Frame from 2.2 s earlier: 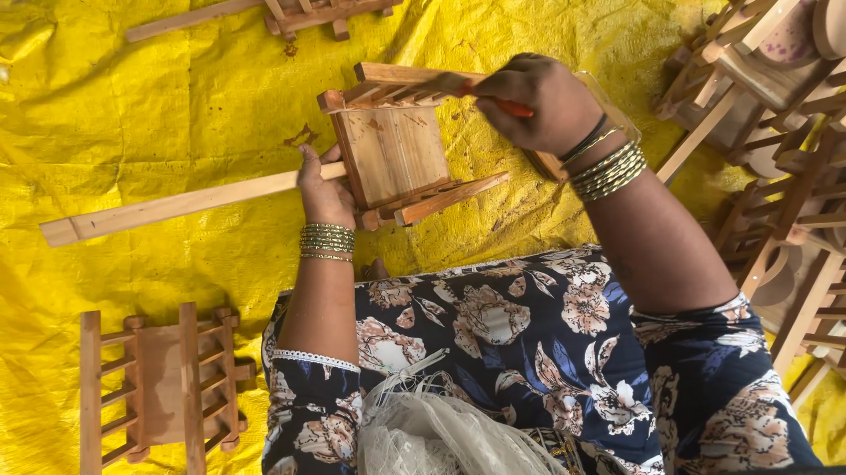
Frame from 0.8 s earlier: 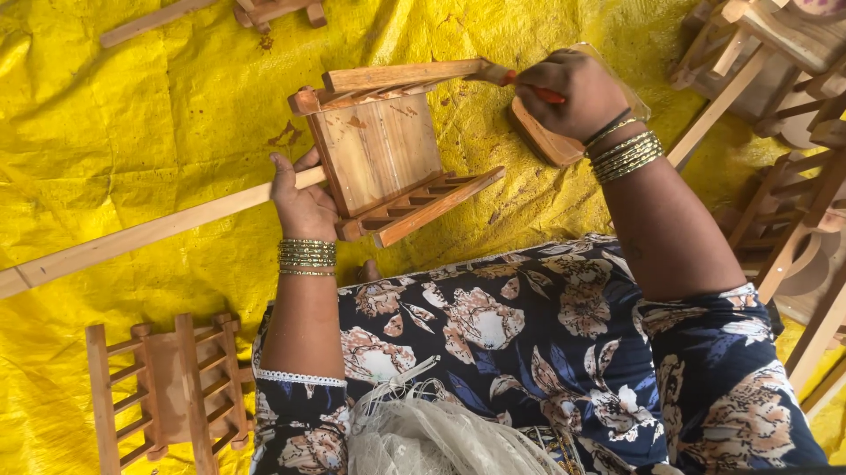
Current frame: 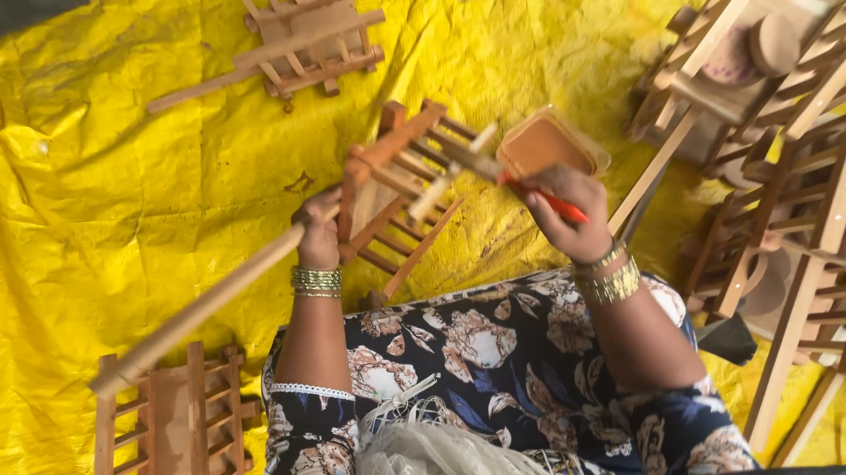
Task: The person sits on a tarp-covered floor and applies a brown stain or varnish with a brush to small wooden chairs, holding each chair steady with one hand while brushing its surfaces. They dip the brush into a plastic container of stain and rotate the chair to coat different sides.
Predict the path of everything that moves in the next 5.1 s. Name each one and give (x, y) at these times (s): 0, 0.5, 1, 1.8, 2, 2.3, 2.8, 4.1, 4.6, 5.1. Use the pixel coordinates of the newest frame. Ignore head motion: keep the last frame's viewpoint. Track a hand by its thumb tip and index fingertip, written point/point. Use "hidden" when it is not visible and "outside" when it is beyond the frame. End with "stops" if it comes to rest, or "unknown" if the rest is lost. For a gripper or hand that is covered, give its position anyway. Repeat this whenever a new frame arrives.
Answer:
wooden toy cart with long pole: (391, 195) (405, 194) (413, 200) (388, 192) (393, 191) (410, 195) (414, 197) (416, 203) (406, 206) (414, 221)
paintbrush with red handle: (508, 179) (535, 195) (544, 191) (520, 210) (499, 241) (544, 206) (474, 280) (513, 275) (485, 287) (458, 304)
left hand: (309, 210)/(334, 194) (327, 214)/(347, 195) (349, 208)/(355, 195) (328, 192)/(334, 181) (330, 196)/(336, 182) (336, 204)/(341, 189) (337, 206)/(345, 190) (340, 208)/(350, 193) (337, 210)/(346, 194) (344, 215)/(352, 199)
right hand: (527, 193)/(523, 187) (550, 205)/(543, 203) (560, 202)/(552, 200) (531, 228)/(524, 217) (512, 266)/(512, 253) (540, 226)/(548, 203) (479, 317)/(475, 290) (519, 291)/(508, 277) (497, 315)/(484, 292) (480, 332)/(469, 309)

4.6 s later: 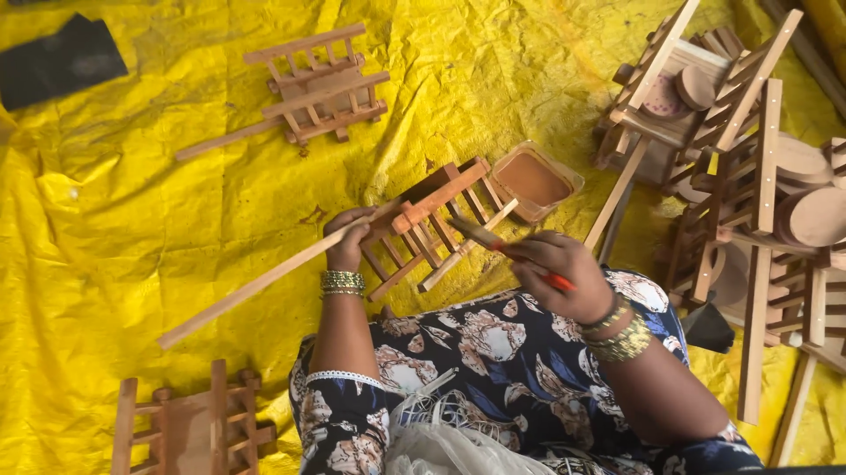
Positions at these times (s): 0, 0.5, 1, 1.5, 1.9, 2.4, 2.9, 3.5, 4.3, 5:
wooden toy cart with long pole: (423, 219) (432, 228) (429, 226) (430, 228) (431, 231) stops
paintbrush with red handle: (508, 251) (486, 268) (479, 270) (478, 274) (514, 243) (520, 246) (522, 245) (553, 238) (541, 241) (539, 234)
left hand: (364, 224)/(372, 211) (372, 226)/(379, 212) (367, 230)/(373, 216) (365, 236)/(374, 219) (368, 235)/(379, 218) (367, 240)/(376, 222) (367, 241)/(377, 222) (373, 240)/(382, 223) (368, 238)/(377, 220) (377, 221)/(376, 215)
right hand: (519, 272)/(507, 255) (506, 289)/(495, 271) (495, 292)/(486, 280) (496, 296)/(489, 283) (524, 259)/(518, 248) (533, 257)/(526, 252) (540, 259)/(531, 256) (567, 229)/(557, 233) (553, 241)/(546, 243) (549, 240)/(544, 240)

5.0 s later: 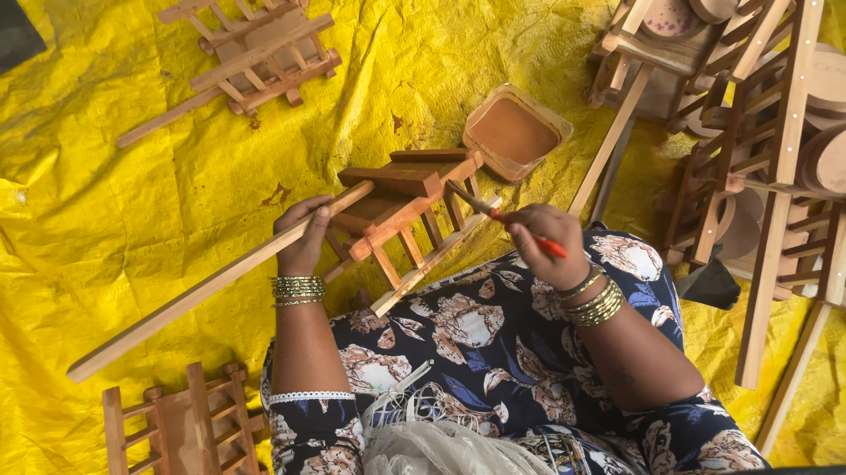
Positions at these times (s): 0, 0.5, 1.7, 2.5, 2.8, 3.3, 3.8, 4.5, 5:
wooden toy cart with long pole: (397, 215) (382, 198) (384, 206) (381, 204) (372, 203) (377, 201) stops
paintbrush with red handle: (501, 216) (489, 216) (494, 221) (501, 210) (493, 193) (494, 200) (473, 205) (485, 222) (495, 227)
left hand: (326, 208)/(327, 199) (303, 196)/(306, 193) (313, 204)/(311, 198) (302, 205)/(300, 200) stops
right hand: (512, 224)/(507, 222) (494, 233)/(488, 222) (497, 227)/(488, 218) (510, 213)/(499, 206) (502, 210)/(494, 198) (493, 201)/(491, 195) (464, 213)/(467, 205) (484, 232)/(481, 221) (486, 226)/(486, 219)

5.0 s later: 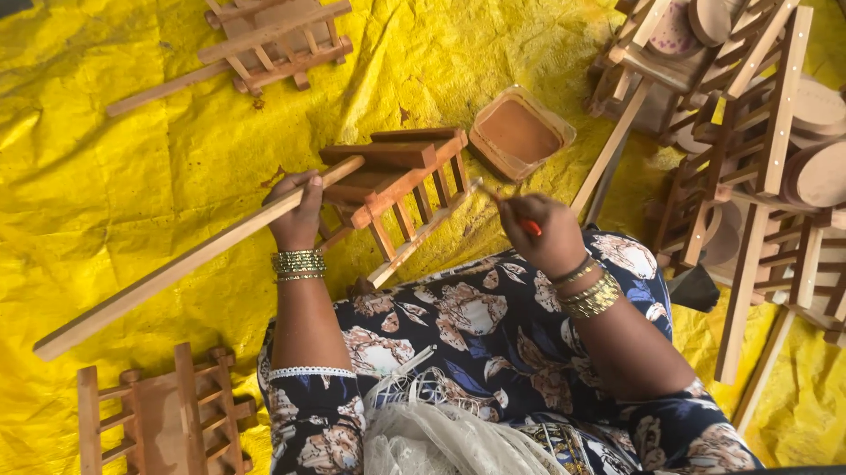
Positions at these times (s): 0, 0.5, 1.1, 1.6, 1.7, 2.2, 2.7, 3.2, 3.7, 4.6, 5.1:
wooden toy cart with long pole: (391, 187) (389, 189) (390, 194) (394, 192) (393, 192) (391, 194) (392, 192) (391, 191) (378, 178) (358, 166) (369, 167)
paintbrush with red handle: (509, 210) (494, 210) (508, 199) (515, 201) (515, 203) (518, 190) (512, 196) (518, 195) (467, 226) (463, 207) (450, 235)
left hand: (316, 179)/(313, 175) (311, 181)/(309, 177) (314, 185)/(312, 180) (321, 187)/(316, 181) (321, 188)/(316, 183) (314, 189)/(311, 183) (315, 186)/(314, 180) (313, 184)/(310, 180) (294, 175)/(296, 174) (281, 169)/(285, 170) (288, 166)/(292, 172)
right hand: (502, 208)/(501, 202) (489, 221)/(491, 212) (515, 211)/(512, 196) (519, 210)/(507, 200) (519, 210)/(509, 201) (518, 195)/(514, 188) (515, 201)/(508, 194) (517, 202)/(511, 192) (471, 245)/(466, 233) (470, 227)/(466, 207) (465, 262)/(458, 237)

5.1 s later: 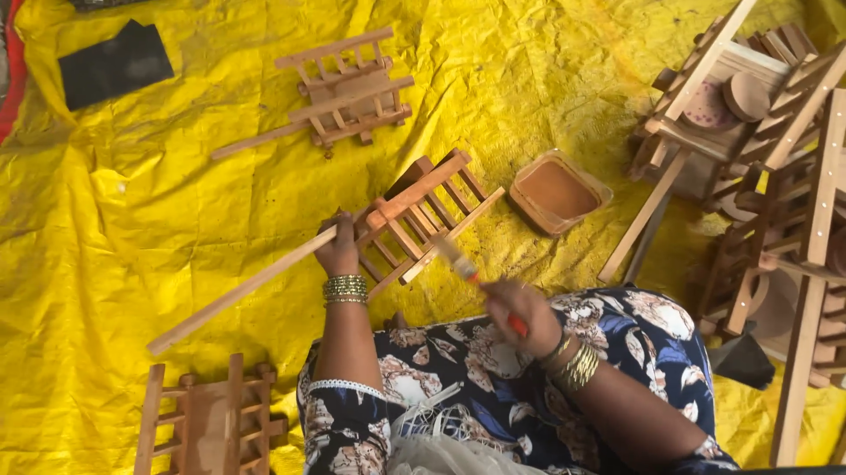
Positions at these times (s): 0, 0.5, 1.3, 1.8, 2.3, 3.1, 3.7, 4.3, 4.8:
wooden toy cart with long pole: (412, 218) (416, 216) (425, 224) (434, 234) (433, 237) (439, 244) (436, 241) (432, 235) (430, 238)
paintbrush with red handle: (477, 282) (460, 324) (480, 275) (495, 292) (508, 285) (503, 297) (507, 283) (500, 271) (500, 272)
left hand: (344, 213)/(347, 217) (346, 216)/(351, 220) (367, 219)/(364, 218) (382, 224)/(377, 220) (380, 226)/(374, 222) (393, 233)/(386, 229) (383, 229)/(378, 224) stops
right hand: (490, 308)/(484, 285) (476, 347)/(468, 331) (481, 292)/(480, 274) (501, 303)/(490, 290) (516, 293)/(512, 290) (505, 301)/(500, 297) (512, 299)/(511, 292) (504, 285)/(501, 274) (508, 287)/(505, 275)

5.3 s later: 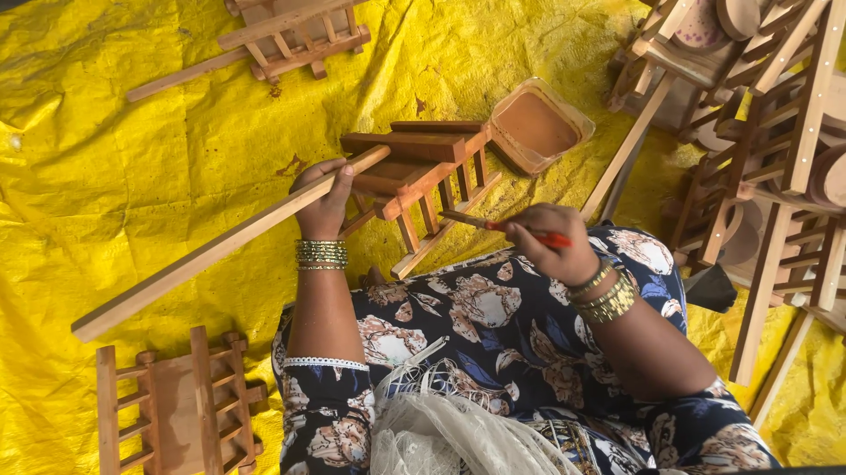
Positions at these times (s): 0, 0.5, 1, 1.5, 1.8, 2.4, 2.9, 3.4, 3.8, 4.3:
paintbrush with red handle: (501, 227) (498, 217) (500, 197) (497, 206) (520, 203) (498, 200) (486, 183) (489, 181) (493, 184) (511, 193)
left hand: (350, 168)/(343, 165) (347, 168)/(340, 164) (331, 165)/(327, 163) (331, 166)/(327, 164) (332, 167)/(328, 164) (338, 165)/(333, 162) stops
right hand: (511, 225)/(506, 229) (498, 218)/(501, 224) (514, 206)/(509, 198) (508, 218)/(504, 214) (529, 208)/(527, 208) (507, 219)/(501, 206) (485, 200)/(482, 186) (489, 203)/(486, 188) (497, 206)/(492, 196) (517, 203)/(511, 193)

